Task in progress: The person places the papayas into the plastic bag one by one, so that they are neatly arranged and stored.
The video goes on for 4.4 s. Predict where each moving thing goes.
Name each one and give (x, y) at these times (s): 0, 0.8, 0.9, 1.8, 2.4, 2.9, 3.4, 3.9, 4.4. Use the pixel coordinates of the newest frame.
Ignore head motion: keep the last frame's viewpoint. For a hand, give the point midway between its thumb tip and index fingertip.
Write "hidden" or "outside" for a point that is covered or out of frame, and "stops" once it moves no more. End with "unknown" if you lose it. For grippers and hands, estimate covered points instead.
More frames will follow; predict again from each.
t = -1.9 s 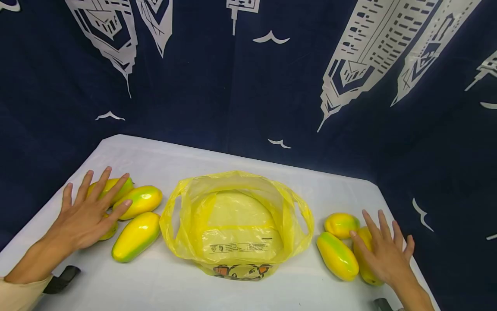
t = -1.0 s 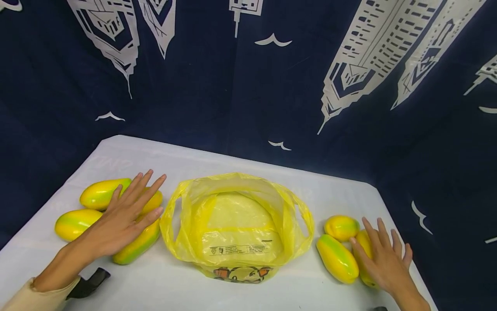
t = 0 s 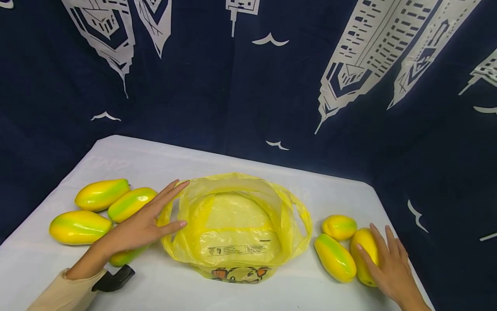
large yellow papaya: (365, 256) (366, 257) (366, 257) (366, 256) (369, 250) (365, 239) (355, 228) (345, 217) (323, 206)
right hand: (371, 233) (371, 239) (371, 239) (370, 238) (375, 231) (371, 221) (360, 213) (347, 203) (323, 196)

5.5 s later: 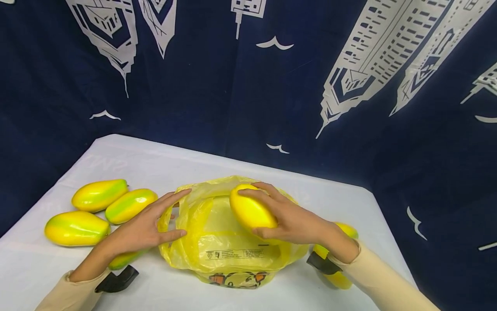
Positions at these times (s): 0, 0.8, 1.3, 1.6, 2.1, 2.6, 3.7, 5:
large yellow papaya: (253, 209) (228, 232) (222, 244) (219, 247) stops
right hand: (251, 212) (224, 236) (218, 238) (216, 240) (218, 242) (219, 242) (230, 221) (333, 198)

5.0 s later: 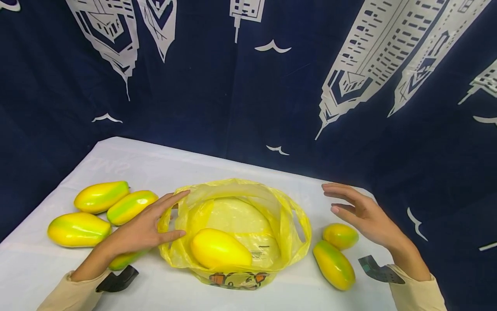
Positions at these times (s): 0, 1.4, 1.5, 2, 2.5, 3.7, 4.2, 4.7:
small yellow-green papaya: (340, 236) (339, 234) (339, 234) (339, 235) (339, 235) (342, 228) (341, 223) (338, 219)
right hand: (332, 199) (341, 229) (340, 229) (339, 228) (338, 225) (341, 214) (340, 209) (338, 204)

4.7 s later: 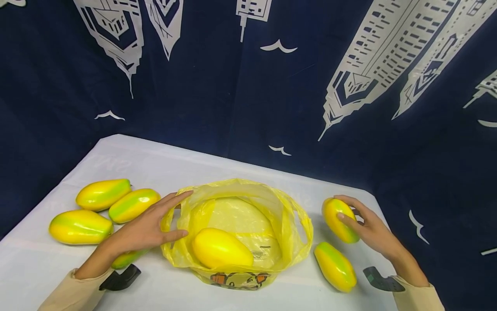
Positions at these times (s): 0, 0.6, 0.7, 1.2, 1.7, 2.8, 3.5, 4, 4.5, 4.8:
small yellow-green papaya: (341, 220) (336, 218) (335, 217) (331, 213) (314, 218) (272, 235) (265, 247) stops
right hand: (341, 205) (336, 203) (336, 202) (331, 200) (317, 203) (270, 223) (260, 234) (260, 235) (261, 232) (262, 231)

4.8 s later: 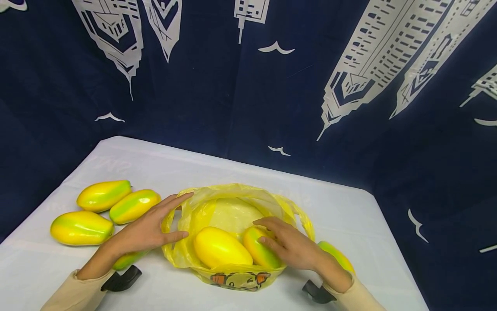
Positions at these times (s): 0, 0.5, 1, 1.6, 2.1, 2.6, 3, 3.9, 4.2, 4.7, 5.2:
yellow papaya with green stripe: (338, 259) (338, 259) (338, 259) (338, 259) (338, 259) (337, 265) (336, 267) (336, 259) (336, 253) (337, 246) (330, 237)
right hand: (262, 231) (275, 225) (319, 216) (337, 231) (334, 245) (329, 248) (328, 250) (332, 244) (336, 238) (338, 231) (337, 221)

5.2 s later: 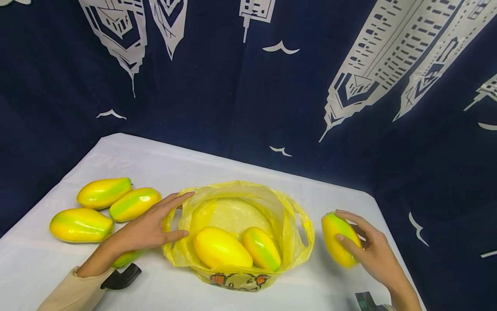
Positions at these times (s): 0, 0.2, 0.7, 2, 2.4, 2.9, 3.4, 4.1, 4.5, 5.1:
yellow papaya with green stripe: (341, 239) (338, 234) (329, 223) (283, 212) (272, 212) (265, 214) (264, 216) (265, 221) stops
right hand: (339, 222) (336, 218) (328, 209) (279, 208) (266, 208) (262, 209) (261, 212) (268, 218) (269, 219) (293, 211)

